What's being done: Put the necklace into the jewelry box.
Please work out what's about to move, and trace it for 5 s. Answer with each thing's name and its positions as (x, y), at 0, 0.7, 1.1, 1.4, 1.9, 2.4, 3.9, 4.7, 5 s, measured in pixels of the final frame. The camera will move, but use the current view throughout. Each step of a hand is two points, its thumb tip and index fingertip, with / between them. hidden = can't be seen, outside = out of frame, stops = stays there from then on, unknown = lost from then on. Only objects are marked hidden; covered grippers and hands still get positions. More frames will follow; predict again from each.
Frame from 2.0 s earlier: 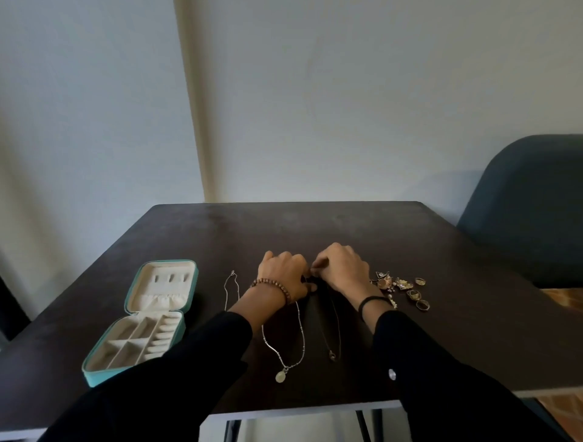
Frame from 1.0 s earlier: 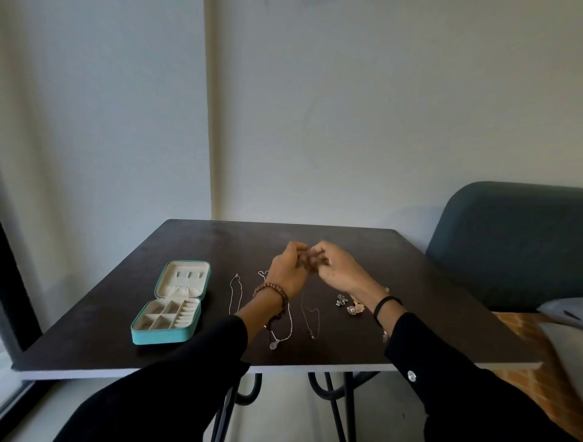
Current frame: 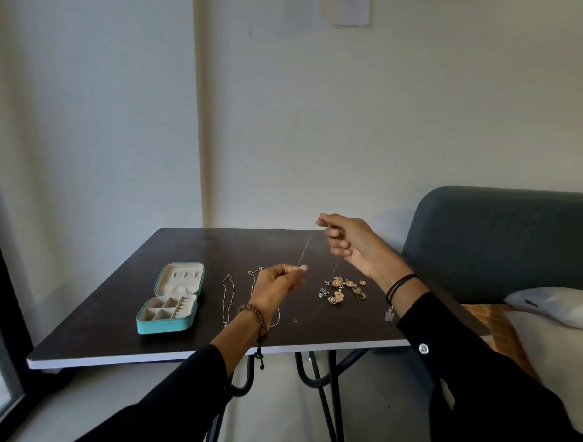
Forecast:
thin rose-gold chain necklace: (312, 269) (315, 268) (306, 264) (305, 260) (304, 267) (304, 275) (303, 302) stops
silver necklace with oval pendant: (271, 310) (271, 310) (271, 310) (271, 310) (271, 310) (271, 310) (271, 310) (271, 310) (253, 292)
left hand: (305, 269)/(302, 277) (287, 293)/(283, 294) (275, 285)/(278, 287) (278, 291)/(278, 296) (288, 319)/(273, 322) (296, 317)/(291, 316) (329, 332)/(318, 329) (293, 301)/(286, 303) (260, 294)/(254, 294)
right hand: (322, 216)/(318, 226) (345, 217)/(345, 224) (344, 218)/(341, 222) (334, 215)/(334, 221) (335, 225)/(335, 229) (323, 227)/(325, 233) (294, 272)/(297, 272) (273, 267)/(273, 268) (259, 269)/(258, 266)

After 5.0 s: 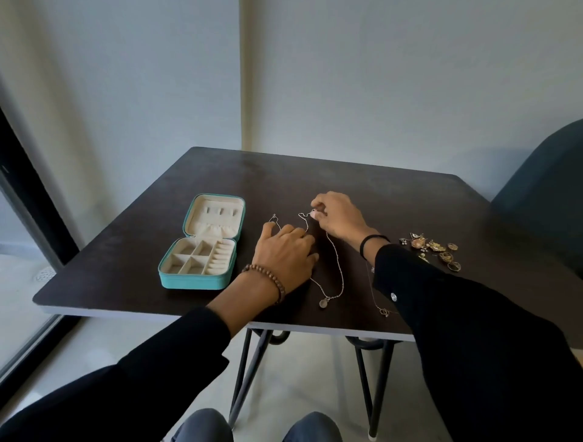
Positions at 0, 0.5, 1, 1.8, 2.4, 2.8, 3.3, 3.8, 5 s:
silver necklace with oval pendant: (324, 261) (324, 262) (334, 275) hidden hidden hidden (442, 274) (409, 200) (408, 202)
left hand: (318, 250)/(309, 247) (313, 248)/(305, 244) (309, 214)/(314, 212) (338, 84)/(342, 104) (342, 39)/(356, 70) (391, 73)/(386, 92) (352, 110)/(340, 91) (328, 210)/(337, 230) (347, 300)/(347, 290)
right hand: (314, 212)/(312, 208) (327, 221)/(323, 226) (328, 185)/(322, 184) (385, 89)/(368, 84) (387, 84)/(377, 97) (388, 45)/(370, 50) (365, 50)/(339, 70) (398, 29)/(376, 30) (415, 58)/(407, 64)

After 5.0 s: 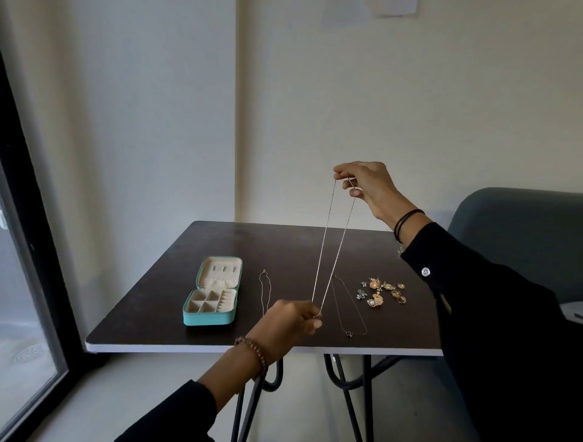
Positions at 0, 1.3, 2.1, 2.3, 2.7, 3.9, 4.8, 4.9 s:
silver necklace with oval pendant: (332, 248) (306, 289) (305, 299) stops
silver necklace with small charm: (265, 293) (265, 293) (265, 293) (265, 293) (265, 293) (264, 291) (265, 276) (265, 274)
left hand: (317, 319)/(317, 314) (317, 337)/(312, 332) (320, 332)/(319, 328) (320, 329)/(317, 323) (319, 332)/(315, 323) (275, 310)/(269, 311) (268, 237)/(263, 228) (266, 234)/(264, 235)
right hand: (340, 173)/(336, 176) (305, 239)/(301, 239) (299, 262)/(297, 261) (299, 261)/(298, 259) (297, 260)/(296, 260) (269, 275)/(267, 277) (269, 226)/(263, 227) (272, 223)/(266, 225)

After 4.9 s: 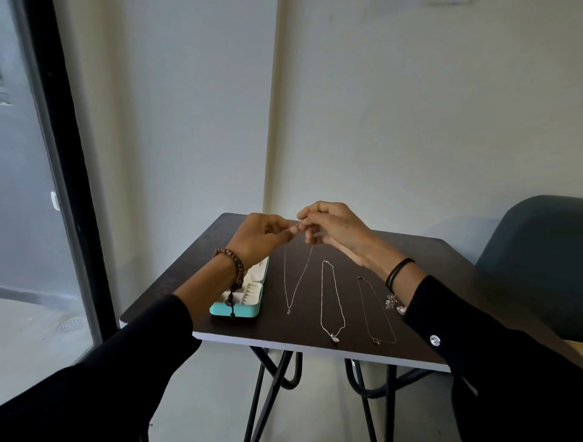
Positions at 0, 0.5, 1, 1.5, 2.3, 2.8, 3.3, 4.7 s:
silver necklace with small charm: (295, 270) (305, 271) (300, 271) (301, 270) (302, 273) (302, 278) (306, 276) (303, 281)
left hand: (298, 230)/(296, 231) (310, 221)/(310, 224) (304, 211)/(305, 217) (298, 220)/(299, 215) (299, 230)/(295, 214) (298, 240)/(298, 240) (298, 238)/(293, 251) (308, 250)/(304, 263)
right hand: (305, 219)/(298, 220) (306, 228)/(304, 221) (307, 223)/(301, 215) (309, 224)/(303, 221) (313, 226)/(314, 230) (316, 235)/(316, 239) (314, 242)/(317, 244) (309, 257)/(307, 257)

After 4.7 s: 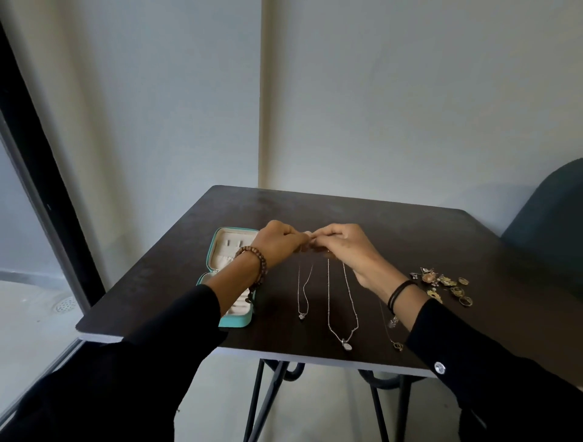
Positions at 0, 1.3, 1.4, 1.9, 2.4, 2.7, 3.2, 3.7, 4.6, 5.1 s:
silver necklace with small charm: (304, 281) (318, 243) (316, 245) (316, 261) (334, 288) (309, 297) (321, 287) (318, 293) (308, 299) (255, 249)
left hand: (311, 233)/(306, 248) (277, 184)/(285, 179) (273, 190)/(278, 179) (318, 237)/(305, 205) (319, 234)/(336, 270) (298, 228)/(329, 256) (299, 236)/(326, 264) (295, 232)/(322, 259) (311, 264)/(304, 294) (256, 227)/(258, 260)
right hand: (312, 240)/(310, 240) (340, 262)/(332, 264) (341, 274)/(329, 268) (332, 267)/(327, 257) (339, 252)/(330, 254) (318, 283)/(317, 272) (344, 253)/(361, 269) (328, 267)/(336, 295) (316, 277)/(305, 289) (267, 224)/(263, 243)

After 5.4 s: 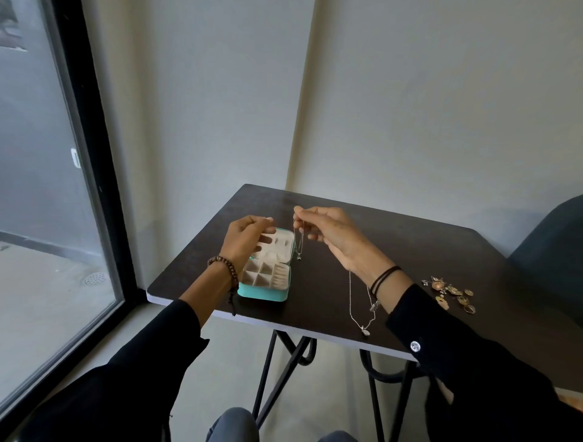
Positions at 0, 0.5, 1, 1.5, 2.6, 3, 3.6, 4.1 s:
silver necklace with small charm: (299, 242) (282, 238) (267, 241) (260, 240) (258, 242) (257, 238) (256, 241) (255, 245)
left hand: (269, 219)/(272, 226) (247, 234)/(248, 242) (248, 235)/(254, 238) (247, 234)/(252, 237) (245, 233)/(252, 234) (244, 231)/(251, 231) (242, 232)/(248, 232) (241, 232)/(242, 234)
right hand: (295, 209)/(292, 221) (280, 210)/(277, 218) (267, 213)/(263, 221) (261, 213)/(259, 224) (257, 226)/(259, 227) (256, 220)/(262, 224) (264, 247)/(263, 245) (264, 261)/(262, 260)

